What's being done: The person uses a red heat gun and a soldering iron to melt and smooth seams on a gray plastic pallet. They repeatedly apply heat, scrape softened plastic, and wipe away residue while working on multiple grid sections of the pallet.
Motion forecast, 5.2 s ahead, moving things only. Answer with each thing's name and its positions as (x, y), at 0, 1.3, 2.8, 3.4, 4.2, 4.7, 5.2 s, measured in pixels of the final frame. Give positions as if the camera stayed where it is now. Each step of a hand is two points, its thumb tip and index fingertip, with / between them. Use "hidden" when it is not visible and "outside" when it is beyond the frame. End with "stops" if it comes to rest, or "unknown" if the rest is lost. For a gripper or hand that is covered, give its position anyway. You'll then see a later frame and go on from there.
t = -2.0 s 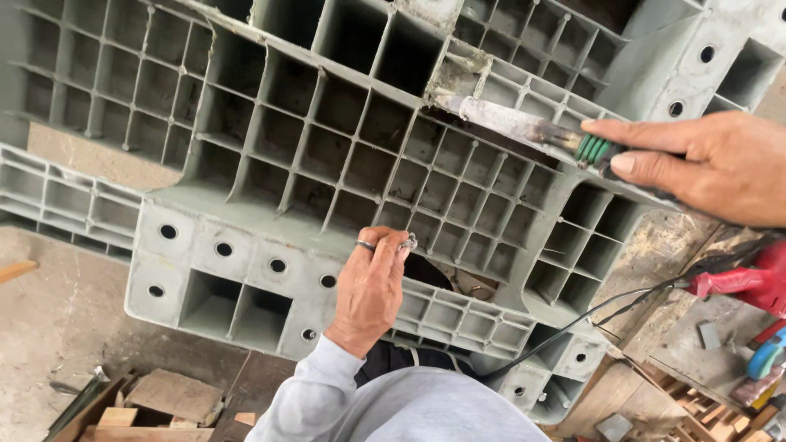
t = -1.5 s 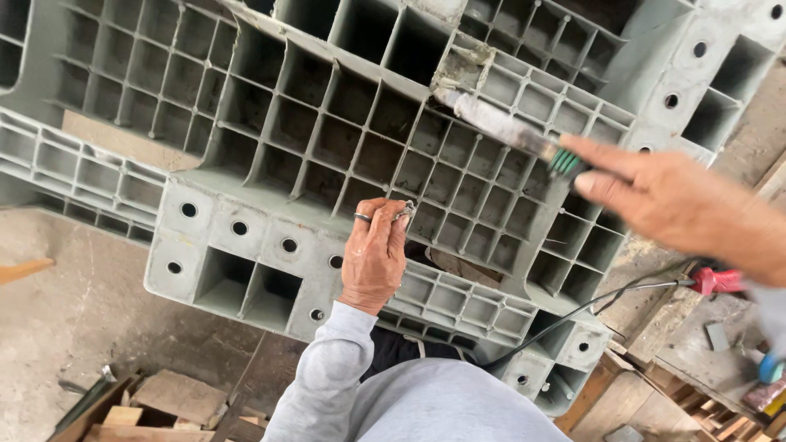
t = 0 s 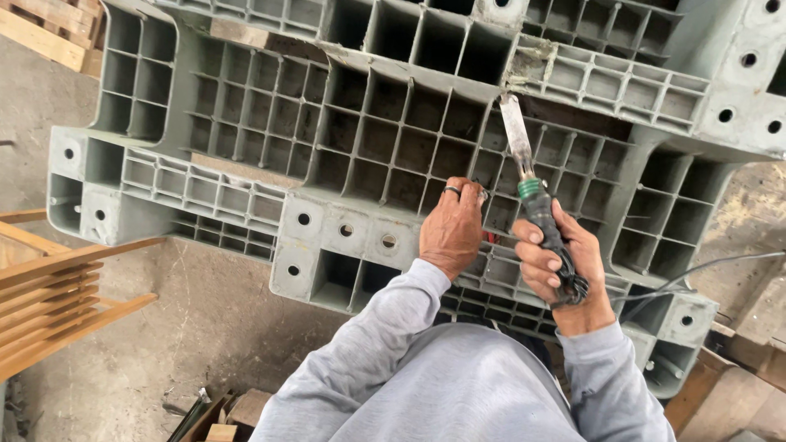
soldering iron with green and black handle: (532, 190) (717, 377) outside outside outside outside outside
small crumpled gray rag: (481, 194) (452, 218) outside outside outside outside outside
left hand: (480, 201)/(477, 194) (435, 223)/(446, 215) outside outside outside outside outside
right hand: (562, 206)/(537, 213) (683, 390)/(730, 353) outside outside outside outside outside

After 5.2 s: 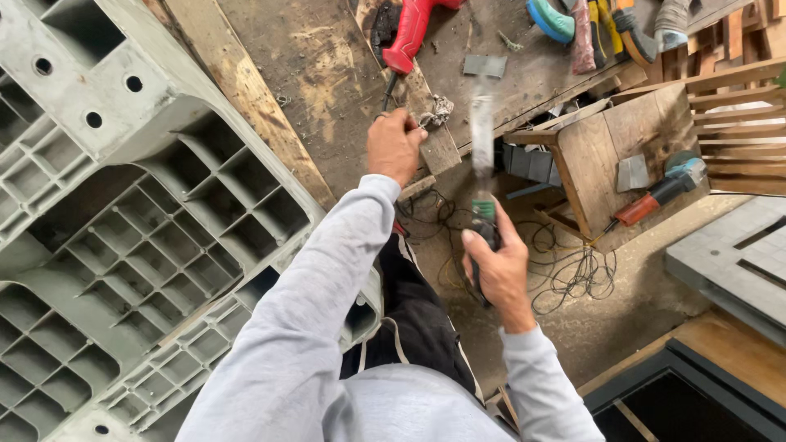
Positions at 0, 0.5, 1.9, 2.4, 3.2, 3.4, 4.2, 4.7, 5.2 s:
soldering iron with green and black handle: (483, 209) (461, 197) (355, 231) (266, 263) (279, 289) (276, 308) (261, 323) (261, 280) (373, 291)
gray plastic pallet: (129, 239) (129, 239) (129, 239) (97, 383) outside (61, 422) (61, 416) (94, 428) (134, 372)
small crumpled gray rag: (437, 113) (436, 124) (386, 122) stops
left hand: (422, 133)/(412, 129) (417, 146)/(417, 140) (244, 331)/(238, 316) (194, 424)/(219, 391) (125, 430)/(161, 415) (100, 425)/(136, 394) (175, 389)/(204, 389) (215, 357)/(244, 366) (239, 357)/(278, 355)
right hand: (468, 237)/(486, 199) (448, 222)/(465, 188) (350, 266)/(346, 240) (270, 291)/(259, 260) (278, 317)/(274, 285) (272, 336)/(265, 304) (263, 350)/(248, 324) (271, 307)/(257, 287) (376, 324)/(368, 280)

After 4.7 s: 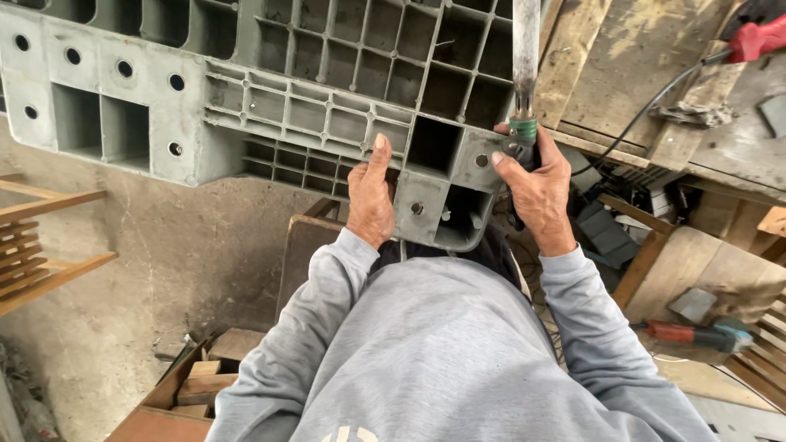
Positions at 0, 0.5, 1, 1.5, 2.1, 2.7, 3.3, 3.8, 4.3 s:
soldering iron with green and black handle: (523, 128) (583, 234) (529, 243) (524, 220) (541, 218) (542, 217) (540, 225) (535, 211) (545, 225)
gray plastic pallet: (270, 86) (314, 78) (318, 77) (337, 82) (330, 75) stops
left hand: (380, 141)/(385, 173) (403, 163)/(409, 193) (413, 153)/(410, 189) (427, 157)/(426, 187) (430, 153)/(426, 171) (453, 76)/(449, 56) (451, 77)/(446, 56) (448, 74)/(444, 54) (443, 59)/(443, 35)
right hand: (498, 157)/(505, 129) (564, 262)/(577, 221) (553, 258)/(524, 260) (551, 225)/(545, 263) (574, 222)/(568, 271) (584, 226)/(533, 229) (580, 223)/(535, 231) (578, 214)/(528, 221) (590, 230)/(530, 232)

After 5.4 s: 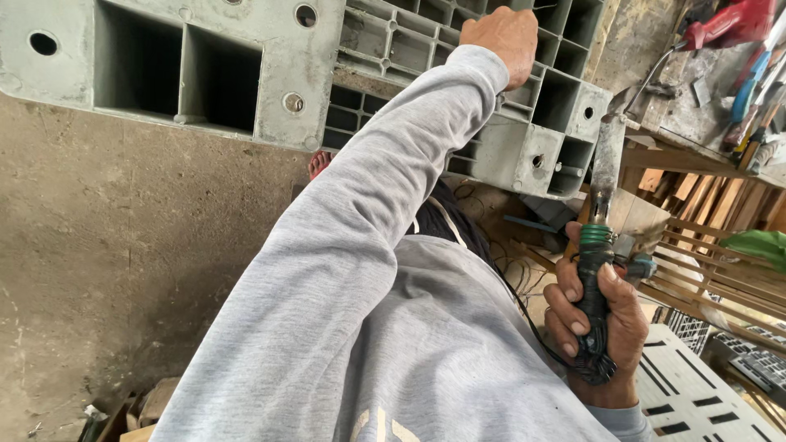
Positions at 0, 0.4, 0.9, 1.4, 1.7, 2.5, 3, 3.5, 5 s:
soldering iron with green and black handle: (597, 235) (589, 227) (610, 256) (615, 241) (603, 215) (601, 199) (683, 125) (615, 39) (594, 11)
left hand: (514, 53)/(516, 57) (513, 58)/(501, 56) (531, 184)/(533, 175) (288, 249)/(252, 242) (426, 180)/(396, 149) (495, 74)/(489, 44) (491, 66)/(497, 24) (441, 160)/(436, 163) (310, 125)/(264, 138)
right hand: (613, 268)/(575, 223) (601, 261)/(568, 220) (614, 287)/(592, 242) (627, 265)/(600, 230) (637, 229)/(603, 238) (648, 202)/(591, 221) (663, 179)/(664, 143) (597, 82)/(597, 47) (583, 53)/(575, 13)

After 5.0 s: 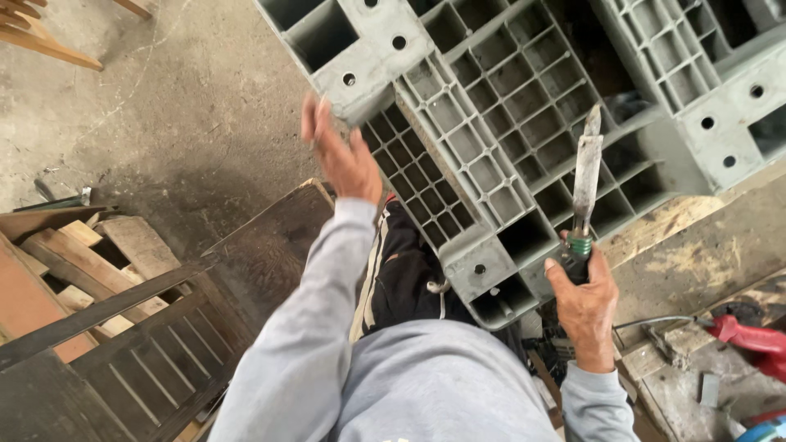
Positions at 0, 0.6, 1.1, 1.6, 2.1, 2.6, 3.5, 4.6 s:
soldering iron with green and black handle: (578, 244) (555, 260) (598, 232) (777, 112) (705, 69) (569, 202) (605, 219) (673, 357)
gray plastic pallet: (553, 110) (551, 88) (529, 85) (533, 65) (572, 74) (582, 125) (520, 112) (514, 94)
left hand: (364, 130)/(328, 106) (371, 167)/(350, 158) (368, 166)/(351, 159) (381, 179)/(345, 150) (525, 236)/(502, 190) (363, 194)/(371, 154) (443, 106)/(433, 130) (445, 109)/(434, 125)
right hand: (551, 262)/(569, 235) (530, 281)/(545, 252) (577, 258)/(589, 232) (742, 148)/(768, 117) (686, 104)/(713, 89) (551, 221)/(572, 202) (574, 222)/(594, 220) (635, 369)/(657, 343)

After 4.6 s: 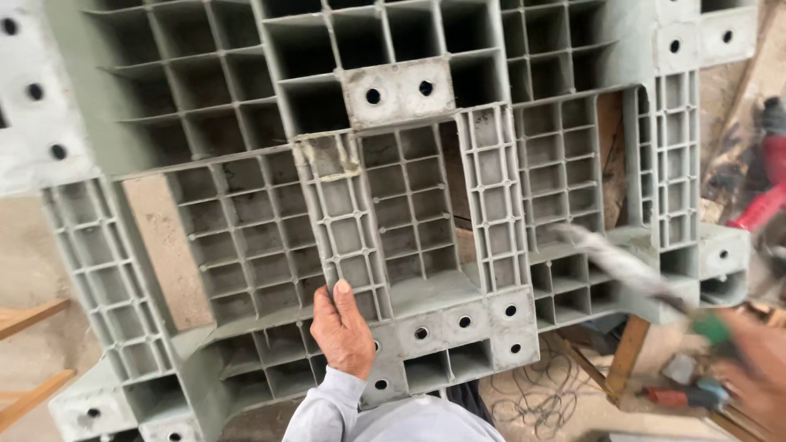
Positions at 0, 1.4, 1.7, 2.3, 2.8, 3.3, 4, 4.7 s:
soldering iron with green and black handle: (706, 324) (486, 347) (495, 331) (504, 331) (526, 333) (550, 339) (557, 344) (560, 344)
gray plastic pallet: (393, 172) (424, 186) stops
left hand: (342, 283)/(346, 291) (506, 134)/(513, 76) (520, 128)/(519, 64) (519, 138)/(520, 73) (522, 145)/(525, 79) (545, 145)/(551, 85) (541, 146)/(544, 94) (535, 148)/(533, 104)
right hand: (682, 360)/(683, 315) (490, 381)/(469, 346) (500, 362)/(475, 325) (513, 359)/(480, 327) (532, 356)/(499, 333) (556, 360)/(524, 339) (566, 361)/(531, 341) (573, 357)/(535, 342)

